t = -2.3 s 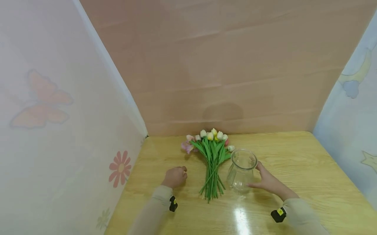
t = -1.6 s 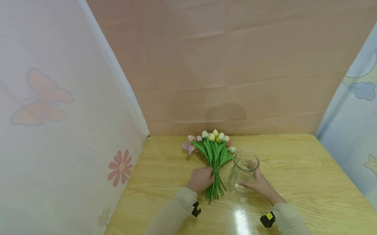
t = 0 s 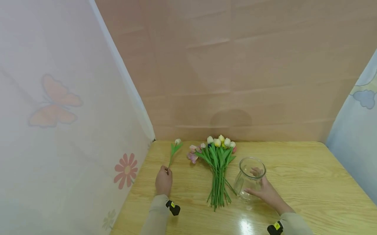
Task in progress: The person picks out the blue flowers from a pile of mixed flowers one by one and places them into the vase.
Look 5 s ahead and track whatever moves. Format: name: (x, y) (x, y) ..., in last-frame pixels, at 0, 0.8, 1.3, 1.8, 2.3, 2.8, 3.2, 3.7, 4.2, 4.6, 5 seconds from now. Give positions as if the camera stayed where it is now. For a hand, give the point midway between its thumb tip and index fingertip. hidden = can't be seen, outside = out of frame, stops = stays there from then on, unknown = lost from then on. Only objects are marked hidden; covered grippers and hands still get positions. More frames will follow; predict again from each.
pale yellow tulip: (219, 162) (219, 162) (219, 162) (218, 162) (216, 161) (198, 146) (170, 146) (166, 166) (167, 162) (166, 166) (166, 166)
left hand: (172, 173) (171, 178) (202, 169) (220, 183) (218, 177) (199, 158) (174, 158) (168, 176) (174, 167) (206, 165) (223, 184)

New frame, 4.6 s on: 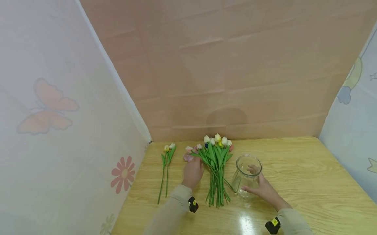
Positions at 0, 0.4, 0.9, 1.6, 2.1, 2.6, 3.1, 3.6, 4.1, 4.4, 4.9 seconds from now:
white tulip: (220, 161) (220, 161) (220, 161) (213, 159) (196, 143) (173, 155) (173, 165) stops
left hand: (204, 165) (222, 183) (223, 183) (210, 170) (195, 158) (175, 165) (175, 174) (174, 175) (201, 168) (222, 180) (226, 186)

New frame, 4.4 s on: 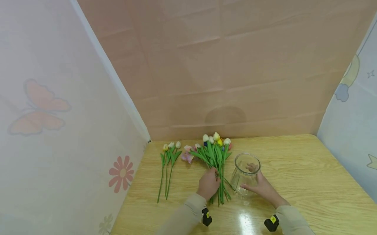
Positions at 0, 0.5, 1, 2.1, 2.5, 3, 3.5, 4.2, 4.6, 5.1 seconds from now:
pale yellow tulip: (217, 156) (217, 156) (217, 156) (217, 156) (217, 156) (216, 157) (211, 147) (167, 154) (167, 161) (167, 161)
left hand: (221, 178) (225, 184) (224, 184) (223, 181) (223, 181) (221, 178) (212, 163) (169, 167) (169, 175) (173, 168)

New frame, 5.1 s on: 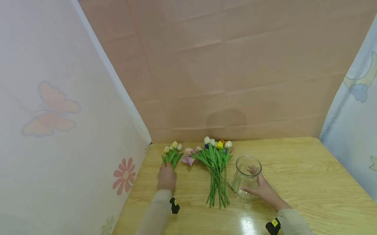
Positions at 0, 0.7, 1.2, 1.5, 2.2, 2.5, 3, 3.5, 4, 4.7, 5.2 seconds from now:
white tulip: (226, 164) (226, 164) (225, 164) (222, 163) (207, 139) (183, 140) (176, 161) (179, 165) stops
left hand: (174, 170) (227, 182) (229, 189) (224, 178) (205, 157) (186, 156) (178, 173) (176, 180) (180, 176) (224, 185) (225, 187)

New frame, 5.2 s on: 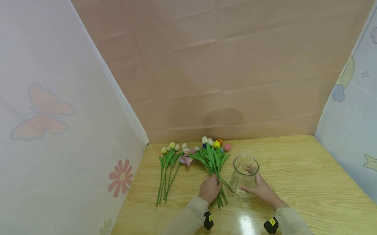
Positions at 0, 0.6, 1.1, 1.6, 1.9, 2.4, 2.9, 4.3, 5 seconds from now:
bright yellow tulip: (216, 164) (215, 161) (193, 135) (169, 151) (171, 159) (173, 164) stops
white tulip: (209, 159) (209, 159) (209, 159) (209, 159) (209, 159) (209, 159) (209, 159) (209, 161) (199, 146)
left hand: (223, 186) (218, 174) (196, 155) (171, 163) (172, 171) (173, 178) (184, 172) (222, 184) (209, 165)

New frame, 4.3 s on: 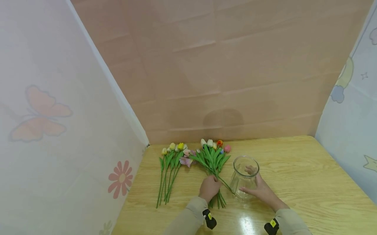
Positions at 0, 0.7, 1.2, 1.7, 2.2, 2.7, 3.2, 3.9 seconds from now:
white tulip: (209, 162) (199, 147) (185, 148) (169, 158) (161, 161) (161, 164) stops
left hand: (222, 185) (208, 166) (185, 165) (166, 171) (159, 174) (160, 178) (162, 182) (199, 169)

